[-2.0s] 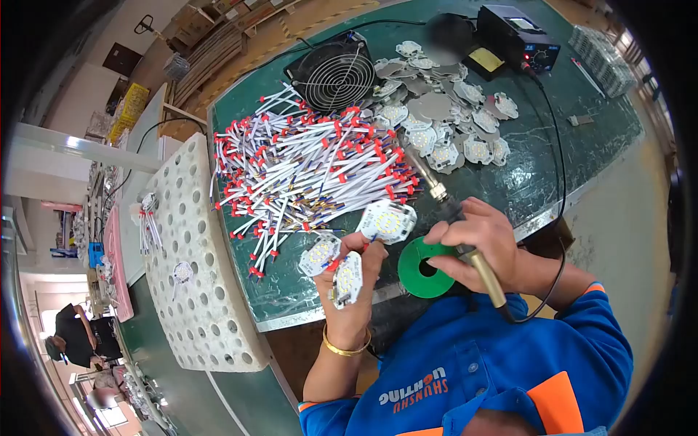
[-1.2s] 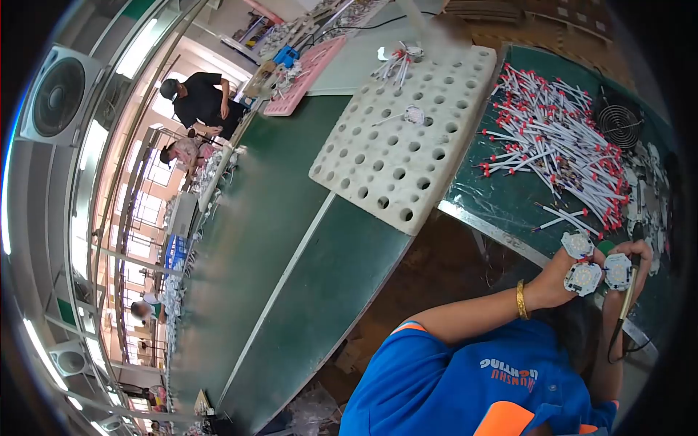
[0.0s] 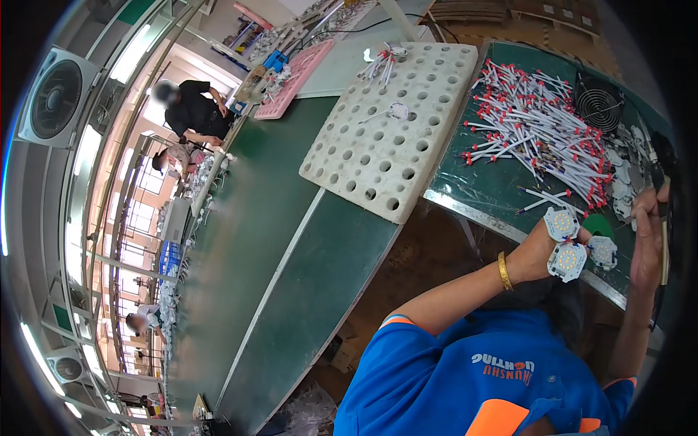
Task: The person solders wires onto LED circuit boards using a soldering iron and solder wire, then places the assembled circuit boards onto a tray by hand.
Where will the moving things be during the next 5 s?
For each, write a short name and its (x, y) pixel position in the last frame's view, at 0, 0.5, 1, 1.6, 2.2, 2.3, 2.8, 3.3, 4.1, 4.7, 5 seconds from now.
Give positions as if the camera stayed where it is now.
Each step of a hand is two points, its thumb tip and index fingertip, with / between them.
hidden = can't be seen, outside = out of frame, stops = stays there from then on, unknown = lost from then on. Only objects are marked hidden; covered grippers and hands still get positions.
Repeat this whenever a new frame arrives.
soldering iron with gold handle: (663, 223) (661, 202) (649, 185) (646, 186) (654, 183) (652, 184) (661, 191) (649, 231) (661, 189) (647, 171) (644, 170)
bunch of LED boards with wires: (575, 247) (571, 240) (538, 155) (560, 160) (570, 155) (573, 155) (575, 150) (576, 149) (589, 147) (591, 165) (586, 165)
white LED circuit board: hidden hidden hidden (601, 158) (609, 159) (613, 160) (613, 161) (616, 160) (623, 159) (628, 167) (624, 167)
left hand: (584, 258)/(586, 247) (579, 255)/(581, 239) (548, 160)/(549, 168) (590, 170)/(589, 176) (598, 175)/(595, 179) (600, 176)/(598, 182) (604, 172)/(602, 176) (607, 171)/(605, 174) (614, 170)/(612, 171) (616, 178)/(610, 166) (613, 181)/(606, 169)
right hand: (640, 214)/(652, 190) (641, 193)/(651, 172) (626, 184)/(636, 162) (620, 187)/(632, 164) (633, 186)/(648, 177) (631, 184)/(646, 175) (643, 197)/(654, 189) (642, 262)/(645, 238) (645, 197)/(656, 190) (626, 175)/(644, 163) (626, 178)/(641, 163)

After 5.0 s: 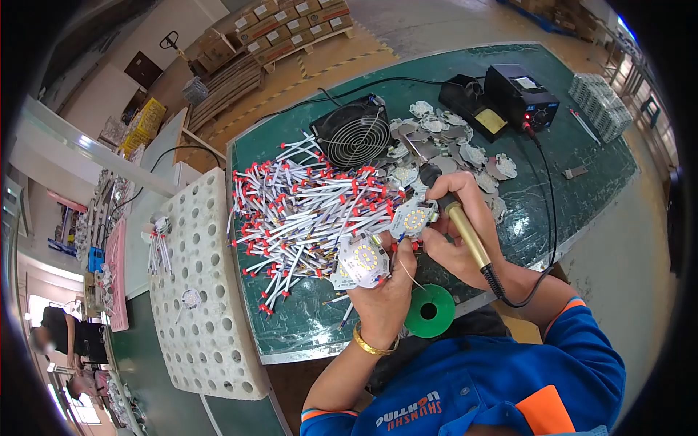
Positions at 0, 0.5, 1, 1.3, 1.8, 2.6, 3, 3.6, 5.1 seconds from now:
soldering iron with gold handle: (445, 196) (441, 199) (491, 223) (494, 278) (482, 295) (474, 302) (487, 299) (480, 228) (473, 304)
bunch of LED boards with wires: (362, 264) (360, 260) (336, 267) (334, 283) (333, 285) (331, 284) (329, 278) (332, 271) (337, 277)
white LED circuit board: (413, 219) (410, 218) (394, 227) (394, 237) (397, 238) (396, 240) (392, 236) (395, 239) (400, 239)
left hand: (408, 244)/(391, 240) (401, 244)/(393, 239) (386, 253)/(386, 261) (387, 265)/(385, 269) (389, 268)/(384, 267) (389, 269)/(383, 271) (385, 264)/(383, 270) (387, 265)/(386, 278) (391, 266)/(387, 272)
right hand: (423, 232)/(437, 193) (420, 233)/(434, 198) (497, 266)/(486, 234) (511, 310)/(499, 292) (500, 313)/(492, 308) (483, 319)/(475, 319) (497, 312)/(489, 319) (479, 259)/(478, 245) (476, 318)/(471, 324)

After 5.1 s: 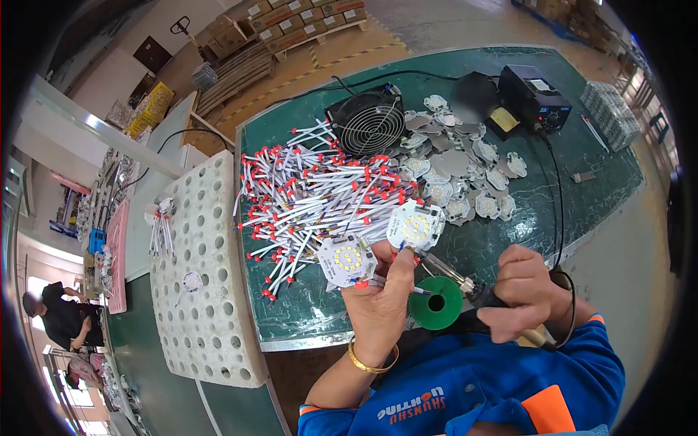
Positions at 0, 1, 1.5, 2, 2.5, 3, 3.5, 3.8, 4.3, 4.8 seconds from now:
soldering iron with gold handle: (484, 296) (475, 221) (476, 222) (476, 231) (526, 262) (506, 303) (496, 296) (485, 293) (481, 242) (472, 226)
bunch of LED boards with wires: (349, 262) (362, 250) (369, 246) (374, 253) (365, 269) (369, 271) (367, 265) (368, 258) (370, 254) (368, 263)
white LED circuit board: (416, 227) (437, 233) (440, 234) (443, 243) (442, 264) (449, 266) (445, 260) (440, 253) (442, 256) (451, 246)
left hand: (404, 254)/(400, 259) (401, 250)/(408, 234) (412, 253)/(416, 236) (420, 259)/(420, 245) (414, 274)/(415, 259) (422, 277)/(420, 260) (412, 270)/(413, 255) (412, 263)/(413, 252) (414, 263)/(417, 249) (421, 264)/(414, 246)
right hand: (486, 311)/(481, 317) (448, 240)/(465, 230) (450, 237)/(471, 229) (451, 248)/(474, 242) (519, 310)/(520, 285) (517, 315)/(508, 325) (507, 311)/(495, 318) (495, 307)/(486, 313) (468, 270)/(475, 256) (460, 246)/(470, 231)

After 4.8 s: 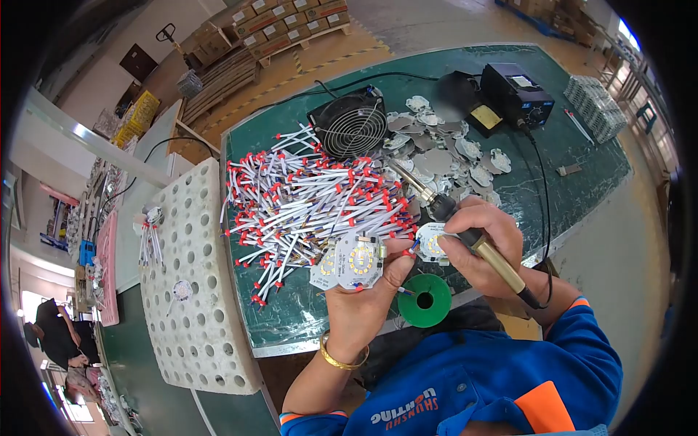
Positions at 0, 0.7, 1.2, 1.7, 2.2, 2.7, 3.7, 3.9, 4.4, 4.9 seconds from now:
soldering iron with gold handle: (456, 221) (434, 238) (461, 214) (501, 194) (493, 201) (512, 195) (456, 211) (452, 199) (456, 193) (468, 191)
bunch of LED boards with wires: (353, 263) (371, 242) (342, 247) (324, 260) (321, 248) (322, 243) (342, 227) (355, 228) (358, 268) (347, 244)
white LED circuit board: (435, 242) (421, 264) (373, 239) (345, 249) (328, 232) hidden hidden hidden hidden hidden
white LED circuit board: hidden hidden hidden hidden hidden (491, 196) (409, 225) (418, 235) (422, 217) (432, 218)
left hand: (407, 262)/(399, 244) (402, 258)/(402, 248) (344, 249)/(361, 251) (321, 264)/(346, 258) (321, 253)/(347, 267) (348, 249)/(369, 243) (396, 238)/(393, 222) (404, 246)/(404, 229) (385, 274)/(381, 266) (389, 253)/(380, 236)
right hand: (444, 242)/(453, 226) (429, 261)/(434, 245) (449, 230)/(455, 213) (486, 215)/(493, 196) (487, 213)/(486, 202) (497, 199)/(500, 192) (428, 248)/(448, 220) (426, 227)/(441, 205) (434, 208)/(445, 192) (443, 211)/(457, 192)

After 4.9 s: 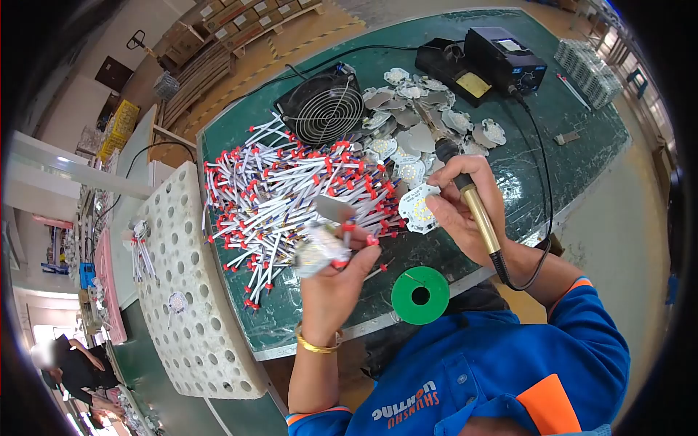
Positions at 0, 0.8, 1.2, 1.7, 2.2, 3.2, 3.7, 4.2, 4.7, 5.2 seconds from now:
soldering iron with gold handle: (459, 174) (438, 175) (433, 176) (427, 201) (425, 194) (501, 294) (495, 311) (492, 312) (476, 311) (486, 280)
bunch of LED boards with wires: (327, 244) (324, 236) (324, 235) (324, 238) (338, 246) (327, 263) (331, 274) (330, 281) (327, 276) (331, 251)
white LED circuit board: (420, 208) (397, 208) (395, 206) (394, 224) (394, 227) (402, 236) (411, 245) (412, 252) (406, 245) (398, 225)
left hand: (375, 250)/(363, 232) (366, 245)/(376, 232) (369, 240)/(377, 231) (370, 241)/(372, 236) (385, 247)/(374, 234) (384, 265)/(372, 255) (396, 277)/(380, 259) (397, 284)/(379, 264) (394, 276)/(375, 259) (385, 255)/(375, 247)
right hand: (431, 198)/(447, 176) (409, 206)/(422, 181) (407, 199)/(421, 179) (409, 221)/(410, 211) (405, 221)/(409, 197) (513, 351)/(501, 319) (504, 323)/(494, 334) (503, 323)/(494, 332) (480, 320)/(474, 330) (486, 305)/(482, 303)

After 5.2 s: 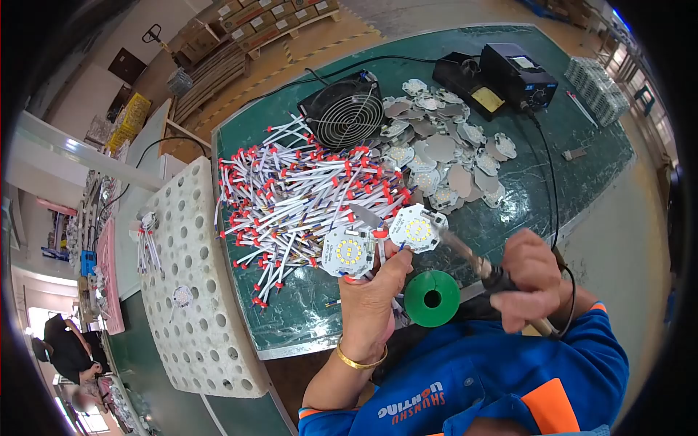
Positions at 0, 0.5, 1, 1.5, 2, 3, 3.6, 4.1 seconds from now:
soldering iron with gold handle: (499, 281) (457, 221) (466, 238) (513, 261) (508, 306) (492, 301) (498, 295) (474, 236)
bunch of LED boards with wires: (351, 250) (354, 250) (354, 248) (361, 262) (373, 276) (376, 283) (366, 265) (365, 239)
white LED circuit board: (418, 228) (429, 240) (430, 244) (429, 259) (442, 269) (440, 263) (434, 258) (445, 253)
left hand: (404, 256)/(394, 248) (402, 254)/(395, 240) (400, 256)/(400, 240) (402, 264)/(397, 248) (415, 276)/(411, 260) (417, 282)/(404, 261) (407, 263)/(404, 251) (422, 255)/(417, 241)
right hand: (498, 305)/(496, 302) (445, 242)/(453, 231) (439, 250)/(457, 248) (498, 305)/(508, 280) (510, 320)/(508, 327) (493, 319)/(490, 322) (504, 309)/(496, 316) (459, 255)/(468, 245)

